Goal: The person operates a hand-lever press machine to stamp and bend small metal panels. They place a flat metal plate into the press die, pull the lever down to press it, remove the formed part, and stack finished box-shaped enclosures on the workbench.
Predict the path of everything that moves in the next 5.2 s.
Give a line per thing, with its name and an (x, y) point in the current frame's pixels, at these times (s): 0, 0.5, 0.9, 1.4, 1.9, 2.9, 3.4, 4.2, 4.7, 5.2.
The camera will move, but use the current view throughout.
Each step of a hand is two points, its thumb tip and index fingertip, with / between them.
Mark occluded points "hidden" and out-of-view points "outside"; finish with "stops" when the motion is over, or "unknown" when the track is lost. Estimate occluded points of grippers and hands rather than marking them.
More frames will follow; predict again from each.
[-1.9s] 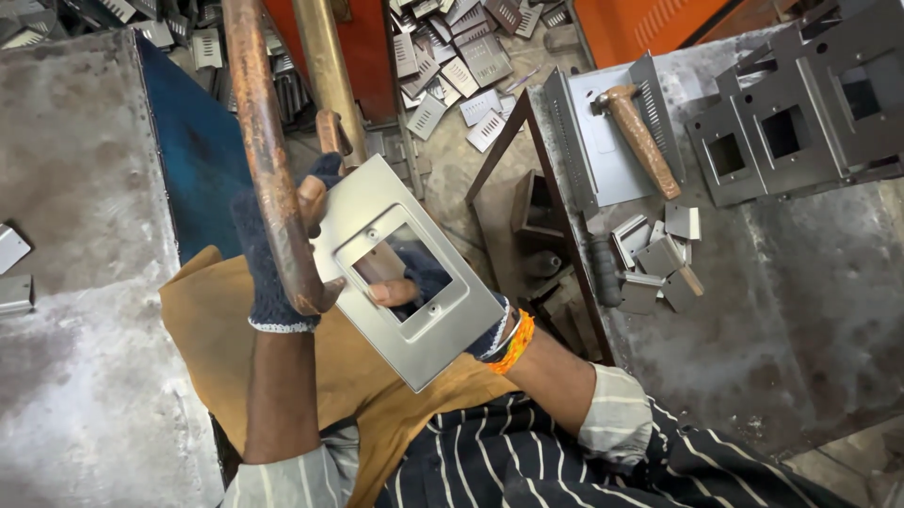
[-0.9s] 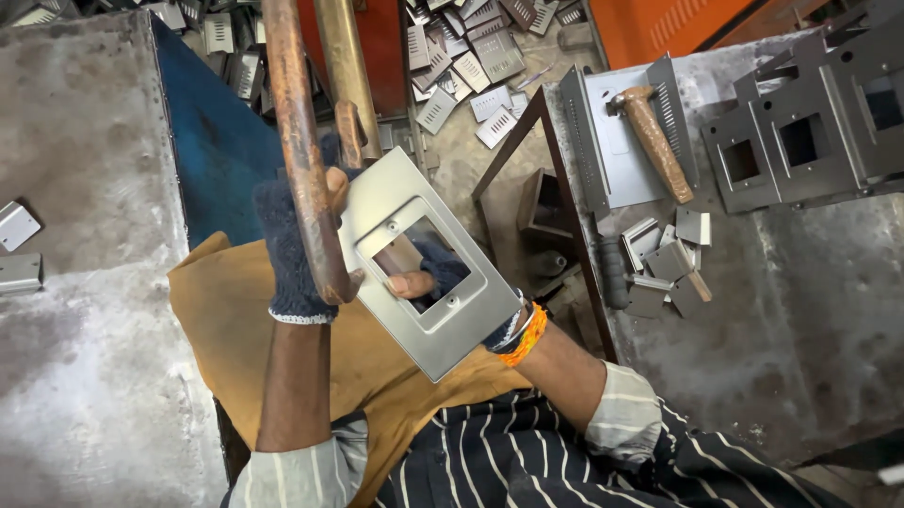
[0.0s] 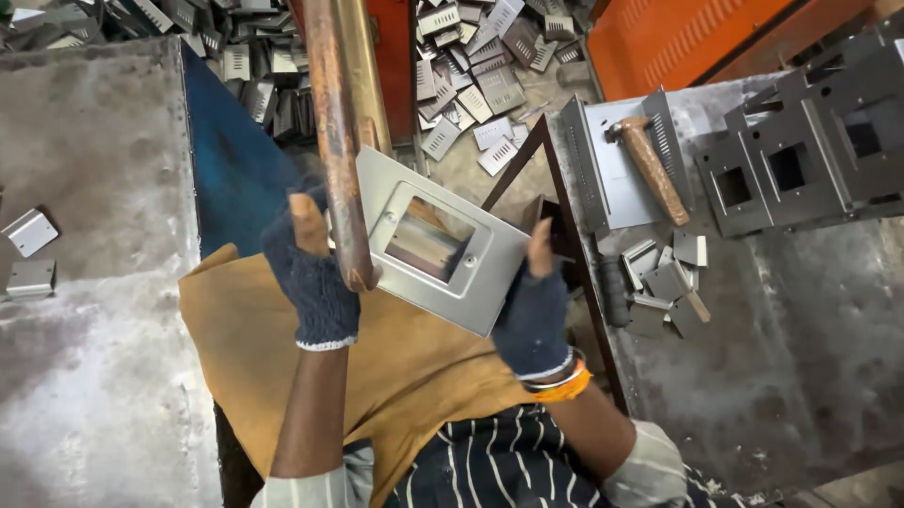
folded metal enclosure with rectangular window: (432, 243) (388, 235) (380, 227) (375, 229) (373, 238) (361, 352) (40, 366) hidden hidden hidden
small bent metal bracket: (421, 240) (389, 245) (387, 242) (384, 238) (392, 245) (359, 357) (65, 357) hidden hidden hidden
left hand: (303, 195)/(330, 213) (410, 321)/(360, 229) (372, 296)/(368, 250) (344, 287)/(293, 198) (238, 268)/(266, 232) (289, 323)/(297, 335) (34, 384)/(19, 398) (366, 299)/(373, 295) (547, 297)/(544, 267) (537, 284)/(537, 252)
right hand: (533, 223)/(480, 240) (433, 205)/(409, 204) (429, 198)/(403, 201) (434, 197)/(425, 204) (437, 209)/(425, 210) (409, 333)/(417, 317) (340, 378)/(344, 358) (458, 271)/(464, 266) (854, 141)/(890, 127) outside

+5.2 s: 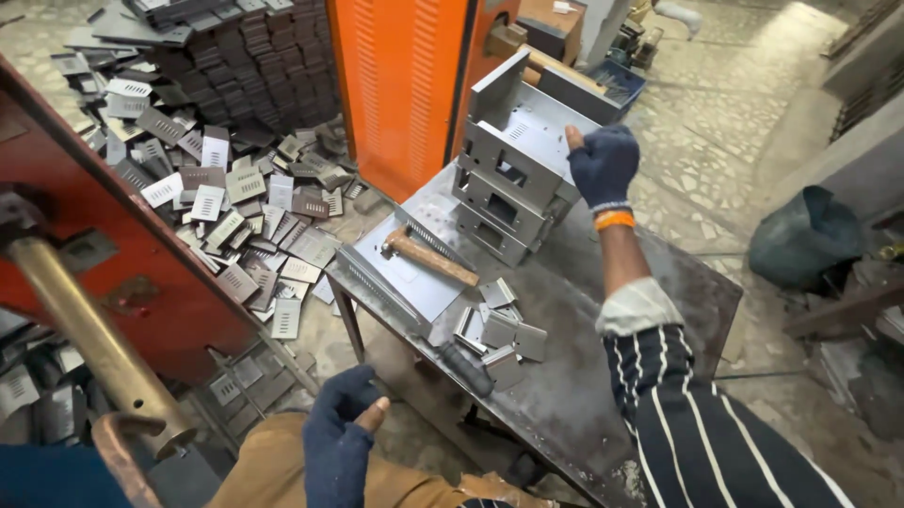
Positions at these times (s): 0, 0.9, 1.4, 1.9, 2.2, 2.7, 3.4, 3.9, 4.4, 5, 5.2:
folded metal enclosure with rectangular window: (544, 124) (397, 314) outside (188, 501) (217, 480) (232, 495) outside (251, 482) (260, 465) (247, 489) (252, 491)
small bent metal bracket: (500, 330) (500, 330) (500, 330) (500, 330) (500, 330) (500, 330) (473, 315) (304, 365) (258, 411) (221, 492) (215, 505)
left hand: (382, 404)/(368, 378) (403, 326)/(422, 335) outside outside (47, 502)/outside (185, 469)/(141, 469) outside (114, 477)/(122, 498) (139, 465)/(139, 475) (73, 487)/(117, 442) (108, 480)/(131, 471)
right hand: (565, 128)/(585, 156) (389, 248)/(405, 264) (321, 493)/(307, 469) (178, 459)/(191, 448) (207, 440)/(216, 437) (418, 319)/(418, 310) (455, 314)/(469, 283) (324, 358)/(315, 355) (265, 427)/(253, 420) (227, 502)/(213, 486) outside/(198, 501)

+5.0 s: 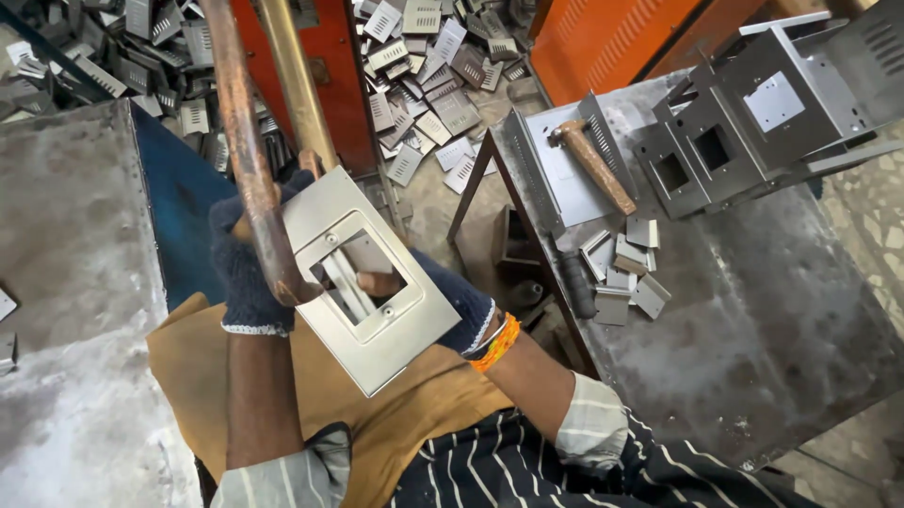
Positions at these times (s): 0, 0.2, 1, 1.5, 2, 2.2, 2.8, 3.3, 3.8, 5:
folded metal enclosure with rectangular window: (363, 279) (363, 284) (376, 292) (378, 292) (379, 288) (385, 285) (376, 264) (339, 250) (331, 241) (337, 267)
small bent metal bracket: (356, 268) (351, 276) (355, 283) (353, 286) (353, 283) (359, 283) (362, 269) (336, 259) (332, 253) (342, 273)
left hand: (238, 199)/(277, 183) (256, 211)/(271, 214) (308, 239)/(290, 218) (275, 222)/(289, 235) (283, 228)/(287, 234) (306, 246)/(287, 229) (264, 222)/(280, 239) (320, 327)/(236, 242) (321, 321)/(317, 251) (343, 338)/(222, 238)
right hand: (357, 279)/(340, 261) (347, 294)/(328, 266) (348, 311)/(329, 286) (347, 311)/(328, 293) (351, 309)/(327, 291) (356, 306)/(330, 279) (439, 246)/(409, 251) (386, 228)/(379, 229) (368, 223)/(351, 224) (388, 239)/(382, 243)

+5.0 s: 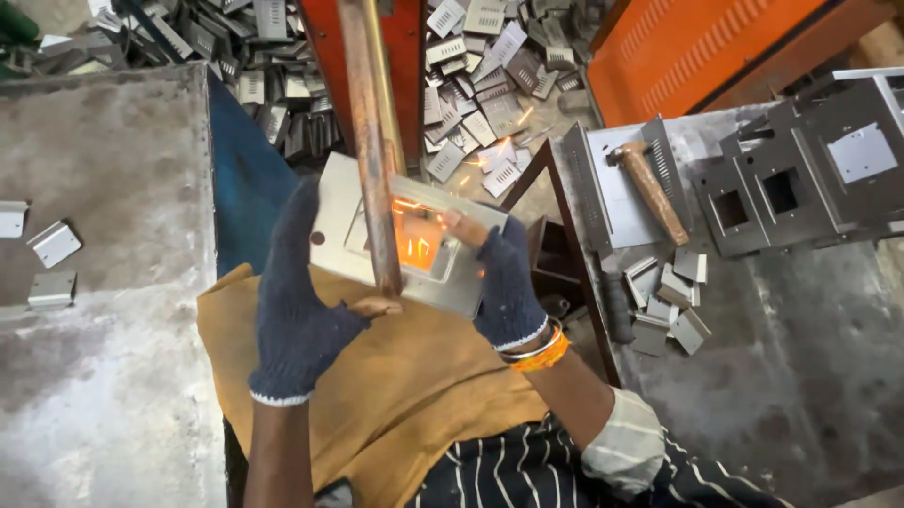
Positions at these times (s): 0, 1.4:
folded metal enclosure with rectangular window: (407, 237) (331, 416)
small bent metal bracket: (415, 243) (327, 419)
left hand: (403, 307)/(308, 193) (242, 399)/(255, 382)
right hand: (458, 217)/(449, 221) (395, 364)/(396, 343)

